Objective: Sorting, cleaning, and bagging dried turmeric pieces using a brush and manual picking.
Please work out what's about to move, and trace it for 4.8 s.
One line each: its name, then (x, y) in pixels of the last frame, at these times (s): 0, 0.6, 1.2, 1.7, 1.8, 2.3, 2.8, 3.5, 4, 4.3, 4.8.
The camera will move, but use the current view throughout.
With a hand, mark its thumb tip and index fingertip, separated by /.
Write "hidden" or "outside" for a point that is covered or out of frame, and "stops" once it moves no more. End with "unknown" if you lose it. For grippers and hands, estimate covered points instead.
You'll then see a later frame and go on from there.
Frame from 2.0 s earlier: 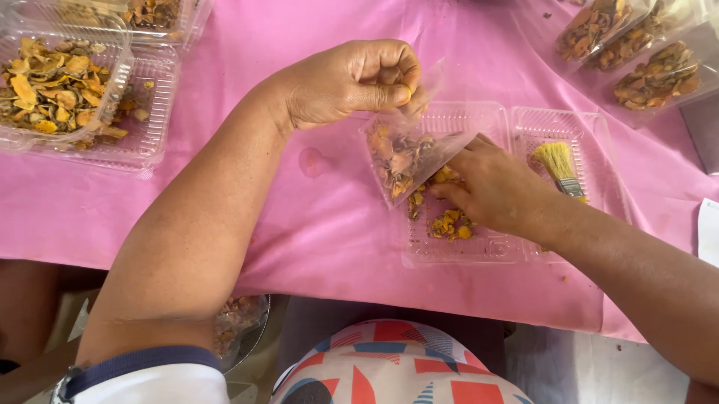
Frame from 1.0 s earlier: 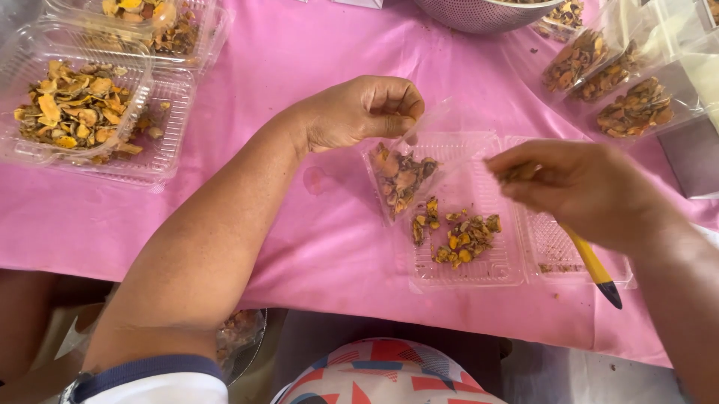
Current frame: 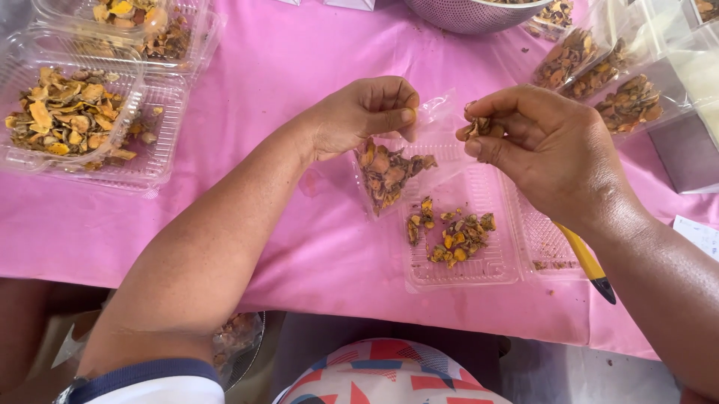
clear plastic bag of turmeric pieces: (404, 159) (413, 168) (396, 156) (410, 162) (411, 163) (407, 143) (405, 144) (403, 145) (404, 148) (404, 148) (406, 157)
pinch of dried turmeric pieces: (474, 127) (460, 161) hidden hidden hidden hidden hidden hidden hidden hidden hidden
pinch of dried turmeric pieces: hidden hidden hidden (454, 234) (454, 234) (454, 234) (434, 223) (433, 221) (453, 207) (499, 147) (438, 78)
left hand: (417, 117)/(415, 119) (417, 128)/(414, 123) (413, 131)/(400, 113) (412, 117)/(402, 114) (410, 117)/(402, 113) (404, 95)/(390, 101) (401, 91)/(396, 103) (403, 97)/(394, 96) (406, 102)/(399, 102) (411, 105)/(405, 102) (420, 108)/(415, 109)
right hand: (466, 145)/(468, 117) (478, 109)/(449, 112) (443, 137)/(423, 127) (489, 218)/(477, 161) (481, 248)/(464, 195) (452, 238)/(411, 208) (447, 233)/(428, 222) (448, 240)/(423, 231) (467, 212)/(452, 199) (531, 151)/(516, 135) (446, 103)/(435, 87)

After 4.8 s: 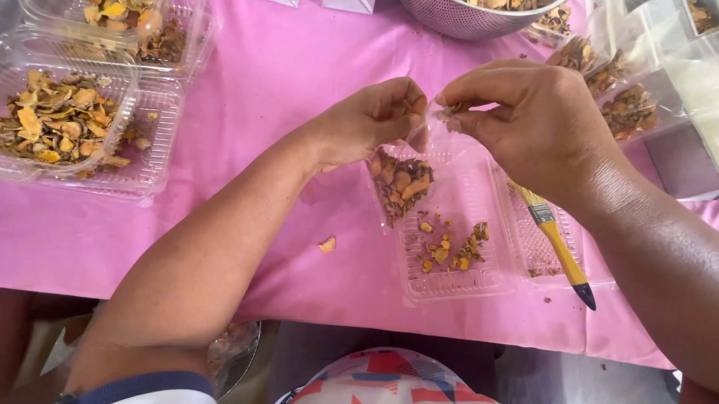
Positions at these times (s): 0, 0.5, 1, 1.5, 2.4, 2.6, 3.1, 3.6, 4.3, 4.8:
clear plastic bag of turmeric pieces: (409, 171) (417, 149) (408, 132) (410, 134) (417, 157) (417, 157) (416, 150) (418, 146) (414, 147) (412, 157)
pinch of turmeric bits: (467, 248) (467, 248) (467, 248) (467, 248) (467, 248) (467, 248) (438, 239) (447, 227) (462, 208) (470, 112)
left hand: (423, 122)/(418, 122) (406, 102)/(401, 106) (395, 89)/(408, 99) (398, 94)/(400, 104) (412, 114)/(412, 120) (413, 113)/(413, 118) (406, 105)/(398, 106) (404, 105)/(400, 105) (408, 105)/(408, 103) (414, 116)/(408, 115)
right hand: (450, 119)/(440, 102) (469, 101)/(455, 93) (361, 271)/(329, 250) (403, 296)/(387, 290) (519, 173)/(519, 144) (496, 256)/(464, 224) (433, 251)/(415, 212) (454, 250)/(419, 238) (455, 220)/(446, 203) (459, 122)/(454, 106)

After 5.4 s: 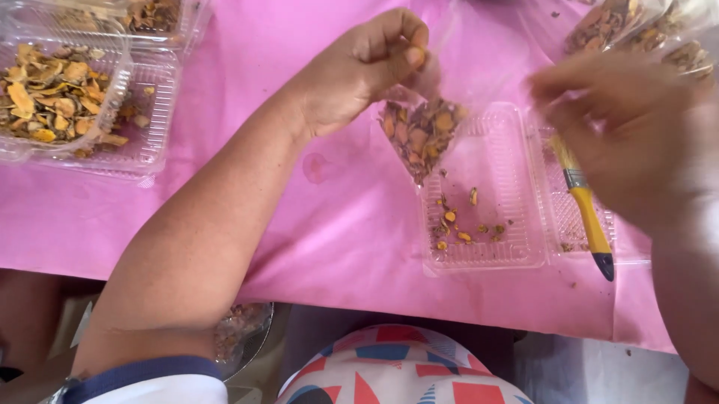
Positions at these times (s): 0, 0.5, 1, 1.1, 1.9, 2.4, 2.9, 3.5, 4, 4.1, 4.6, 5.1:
clear plastic bag of turmeric pieces: (436, 112) (442, 101) (440, 103) (441, 102) (442, 103) (442, 102) (440, 106) (439, 102) (442, 103) (441, 102) (438, 94) (436, 96)
clear ribbed clamshell tray: (535, 189) (535, 189) (535, 189) (535, 189) (535, 189) (535, 189) (535, 189) (517, 178) stops
pinch of turmeric crumbs: (456, 224) (456, 224) (435, 231) (436, 226) (448, 207) (449, 203) (455, 209) (452, 210) (445, 203) (445, 203) (453, 212) (463, 189)
left hand: (424, 63)/(419, 58) (419, 51)/(404, 57) (419, 51)/(420, 49) (419, 48)/(422, 46) (419, 46)/(422, 46) (419, 45)/(418, 47) (416, 45)/(414, 56) (419, 48)/(407, 53) (421, 47)/(404, 53) (420, 47)/(404, 53) (416, 42)/(407, 41) (414, 49)/(409, 44)
right hand: (531, 111)/(522, 88) (454, 221)/(432, 174) (444, 227)/(428, 214) (447, 220)/(431, 219) (446, 220)/(435, 206) (446, 208)/(437, 192) (460, 210)/(447, 193) (470, 225)/(441, 216) (491, 214)/(464, 209) (493, 222)/(445, 199) (481, 213)/(443, 217) (467, 191)/(456, 184)

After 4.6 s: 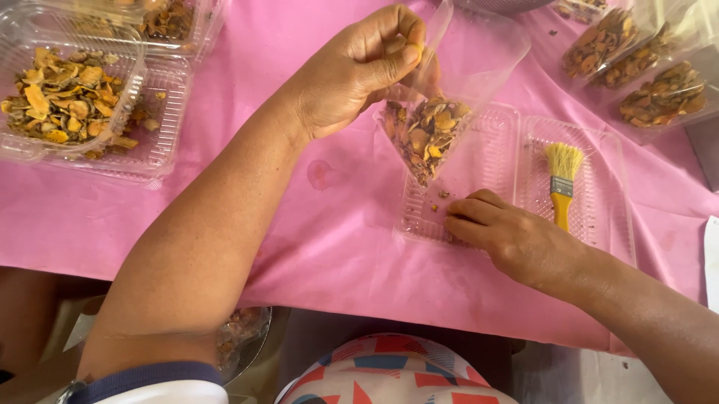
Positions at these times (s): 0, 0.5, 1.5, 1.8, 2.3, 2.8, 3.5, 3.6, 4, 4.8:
pinch of turmeric crumbs: (454, 220) (464, 198) hidden hidden hidden hidden hidden hidden hidden hidden
left hand: (422, 57)/(414, 56) (420, 63)/(415, 59) (425, 73)/(421, 68) (428, 69)/(418, 70) (429, 64)/(417, 69) (426, 66)/(419, 63) (427, 69)/(420, 68) (428, 70)/(422, 70) (427, 72)/(422, 71) (428, 67)/(414, 72)
right hand: (481, 222)/(444, 225) (468, 200)/(457, 194) (579, 7)/(572, 0) (482, 175)/(466, 161) (477, 232)/(445, 239) (471, 233)/(437, 242) (550, 102)/(557, 87) (587, 37)/(595, 27) (553, 21)/(557, 11) (452, 239)/(439, 232)

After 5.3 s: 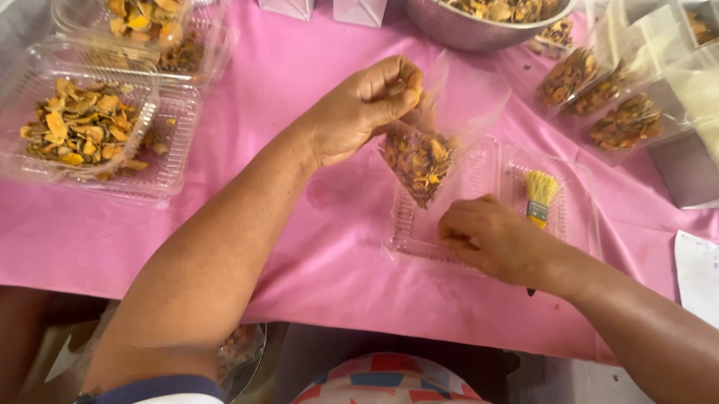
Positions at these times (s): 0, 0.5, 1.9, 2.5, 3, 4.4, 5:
clear plastic bag of turmeric pieces: (436, 137) (438, 144) (576, 149) outside (688, 124) hidden hidden
clear ribbed clamshell tray: (497, 206) (497, 206) (497, 206) (497, 206) (503, 206) (504, 217) (525, 225)
yellow-handled brush: (537, 223) (537, 223) (537, 223) (537, 223) (537, 223) (522, 237) (536, 299)
left hand: (417, 103)/(414, 98) (420, 102)/(414, 103) (467, 98)/(476, 93) (481, 198)/(507, 196) (501, 285)/(514, 260) (432, 291)/(494, 271) (347, 245)/(372, 196)
right hand: (451, 237)/(450, 243) (511, 59)/(498, 39) (594, 145)/(581, 141) outside (661, 129)/(667, 136) (550, 253)/(504, 225) (517, 294)/(507, 265)

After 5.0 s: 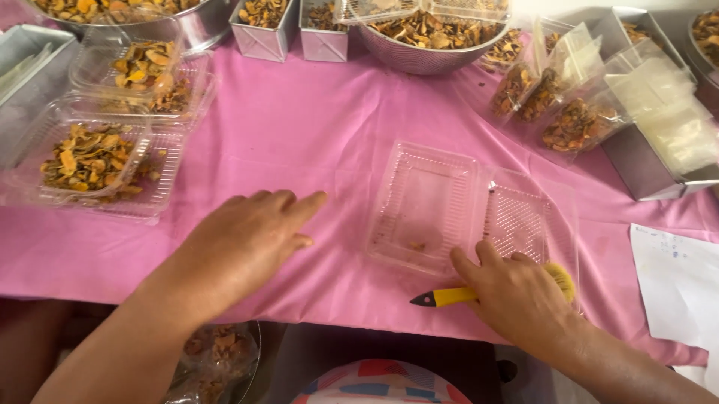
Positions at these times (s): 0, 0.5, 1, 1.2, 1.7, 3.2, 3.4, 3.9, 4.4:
clear ribbed clamshell tray: (476, 222) (494, 33) outside outside (420, 9) hidden hidden hidden hidden
yellow-handled brush: (494, 292) (528, 138) (453, 5) (456, 24) (446, 175) (476, 211) (477, 213) (482, 208) (525, 179)
clear clamshell container of turmeric slices: (103, 107) (103, 107) (103, 107) (103, 107) (108, 102) (89, 115) (97, 114) (137, 106) (358, 213)
left hand: (302, 243)/(324, 200) (253, 209)/(260, 170) (230, 192)/(236, 166) (173, 169)/(180, 146) (192, 106)/(145, 75) (118, 130)/(119, 124) (116, 111)/(118, 113) (138, 106)/(150, 93) (359, 233)/(373, 215)
right hand: (475, 288)/(463, 260) (473, 111)/(493, 86) outside (436, 18)/(431, 3) (414, 165)/(411, 142) (453, 203)/(448, 192) (447, 200)/(457, 199) (460, 200)/(464, 197) (503, 166)/(502, 152)

